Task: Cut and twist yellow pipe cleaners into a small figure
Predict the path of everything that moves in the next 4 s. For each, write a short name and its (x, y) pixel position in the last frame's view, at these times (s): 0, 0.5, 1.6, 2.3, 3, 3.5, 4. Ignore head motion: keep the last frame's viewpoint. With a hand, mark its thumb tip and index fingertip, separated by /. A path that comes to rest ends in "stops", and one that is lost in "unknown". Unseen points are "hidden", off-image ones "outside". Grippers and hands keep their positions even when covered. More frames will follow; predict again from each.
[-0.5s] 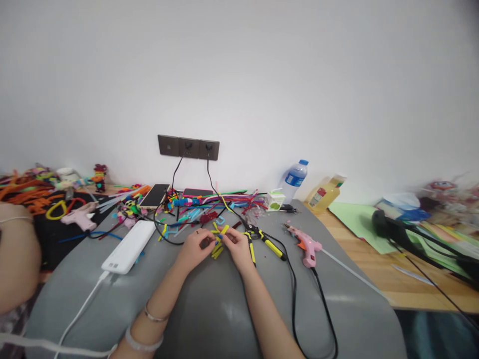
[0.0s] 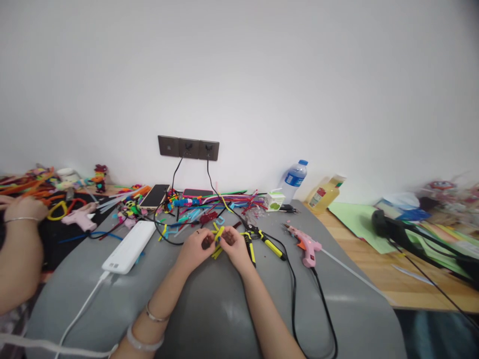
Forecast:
yellow and blue pipe cleaner figure: (219, 234) (218, 237) (218, 239) (216, 243) (213, 248) (215, 252) (217, 253)
right hand: (218, 239)/(220, 236) (218, 239)/(218, 237) (219, 237)/(218, 233) (217, 241)/(217, 240) (213, 244)/(213, 243) (215, 244)/(215, 247) (216, 246)/(219, 248)

